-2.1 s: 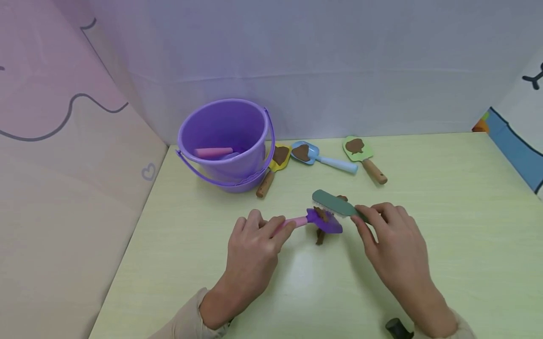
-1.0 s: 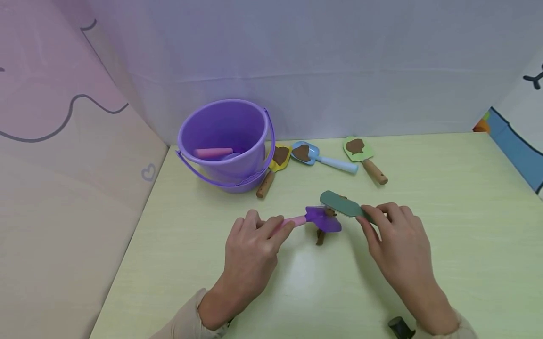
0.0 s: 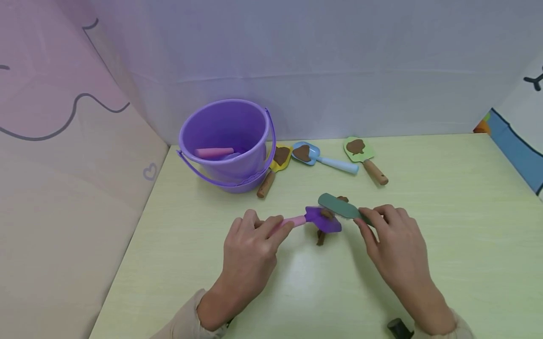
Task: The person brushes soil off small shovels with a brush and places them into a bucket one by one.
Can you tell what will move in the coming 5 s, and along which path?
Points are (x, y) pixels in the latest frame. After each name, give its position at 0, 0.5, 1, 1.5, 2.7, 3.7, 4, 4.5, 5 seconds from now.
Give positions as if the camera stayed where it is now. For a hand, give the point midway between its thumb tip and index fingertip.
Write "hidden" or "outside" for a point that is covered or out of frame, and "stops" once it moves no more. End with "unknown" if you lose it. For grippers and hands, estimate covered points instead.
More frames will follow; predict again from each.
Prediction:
green cleaning brush: (350, 211) (360, 204) (348, 210) (354, 208) (352, 217) (346, 227) stops
purple shovel with pink handle: (308, 218) (307, 217) (309, 217) (300, 206) (231, 136) (222, 124) (224, 130) (220, 140) (217, 144)
left hand: (286, 224) (285, 224) (284, 222) (273, 214) (198, 139) (210, 124) (200, 133) (205, 136) (211, 143)
right hand: (358, 218) (368, 211) (355, 219) (362, 217) (357, 224) (352, 230) stops

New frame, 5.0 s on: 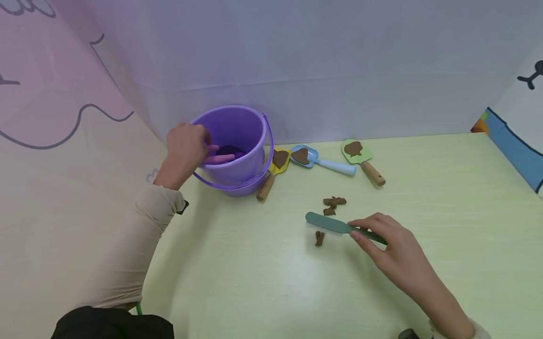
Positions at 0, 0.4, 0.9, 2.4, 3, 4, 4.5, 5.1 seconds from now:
green cleaning brush: (343, 227) (343, 226) (343, 224) (340, 204) (336, 200) (343, 197) (344, 197) (346, 193)
yellow shovel with wooden handle: (273, 173) (273, 173) (273, 173) (273, 173) (275, 169) (280, 176) (287, 174) (292, 182)
left hand: (211, 147) (208, 151) (201, 142) (271, 186) (267, 185) (276, 189) (280, 188) (287, 199)
right hand: (348, 231) (349, 230) (348, 228) (346, 210) (342, 205) (348, 203) (349, 202) (351, 199)

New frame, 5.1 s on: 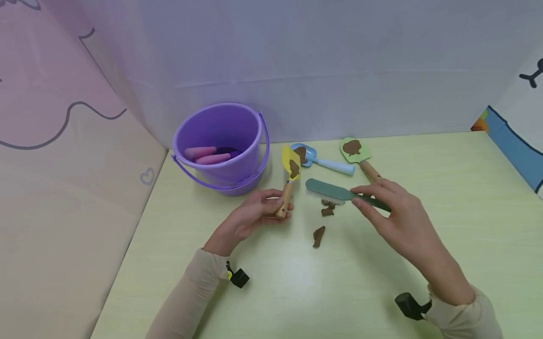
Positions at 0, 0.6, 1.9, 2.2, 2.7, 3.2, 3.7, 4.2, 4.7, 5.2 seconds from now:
green cleaning brush: (346, 194) (342, 194) (333, 199) (334, 197) (338, 194) (337, 196) (333, 201) (338, 195) (342, 189) (335, 201)
yellow shovel with wooden handle: (289, 183) (303, 206) (311, 219) (311, 219) (314, 222) stops
left hand: (284, 199) (306, 224) (313, 238) (313, 238) (316, 244) (320, 247) (316, 241) (316, 246) stops
right hand: (351, 200) (347, 198) (337, 203) (338, 201) (343, 197) (344, 202) (338, 205) (343, 200) (348, 194) (341, 203)

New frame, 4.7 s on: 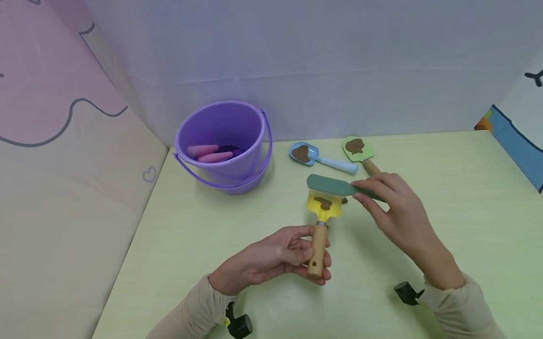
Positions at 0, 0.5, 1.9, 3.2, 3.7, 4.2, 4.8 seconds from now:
green cleaning brush: (346, 188) (340, 201) (350, 188) (351, 187) (356, 180) (355, 183) (362, 177)
left hand: (323, 249) (323, 247) (324, 254) (325, 258) stops
right hand: (353, 194) (346, 203) (356, 193) (358, 193) (364, 187) (361, 189) (370, 185)

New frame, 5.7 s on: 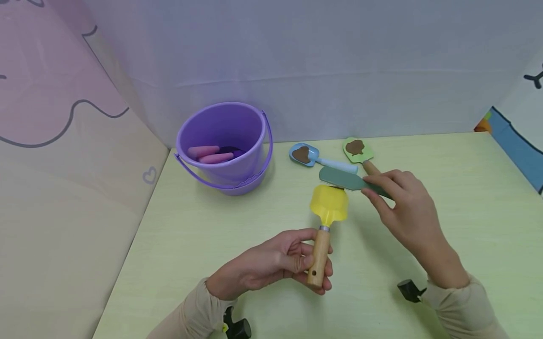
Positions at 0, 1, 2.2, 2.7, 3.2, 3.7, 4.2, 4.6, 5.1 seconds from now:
green cleaning brush: (356, 182) (365, 190) (368, 194) (373, 195) (369, 195) (363, 198) (343, 213) (337, 225) (344, 220)
yellow shovel with wooden handle: (325, 230) (313, 220) (301, 218) (304, 223) (304, 228) (310, 235) (309, 242) (312, 242) (313, 244)
left hand: (323, 259) (314, 251) (302, 242) (308, 244) (302, 253) (306, 257) (310, 265) stops
right hand: (364, 188) (371, 195) (374, 199) (380, 202) (376, 201) (372, 204) (347, 219) (341, 230) (347, 225)

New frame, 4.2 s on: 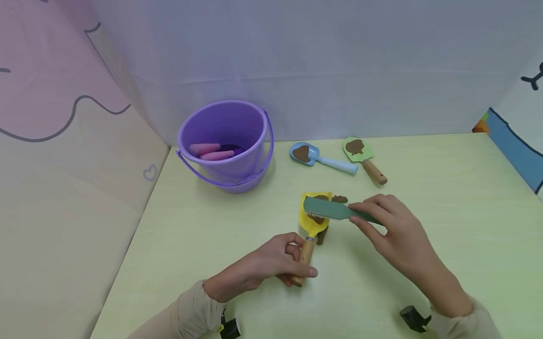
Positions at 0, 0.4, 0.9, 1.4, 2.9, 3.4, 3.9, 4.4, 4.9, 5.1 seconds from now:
green cleaning brush: (344, 211) (338, 223) (344, 218) (348, 209) (349, 213) (352, 205) (346, 214) (345, 222) (348, 216) (349, 214)
right hand: (348, 216) (342, 227) (348, 223) (354, 217) (354, 218) (359, 211) (351, 219) (348, 227) (353, 221) (354, 219)

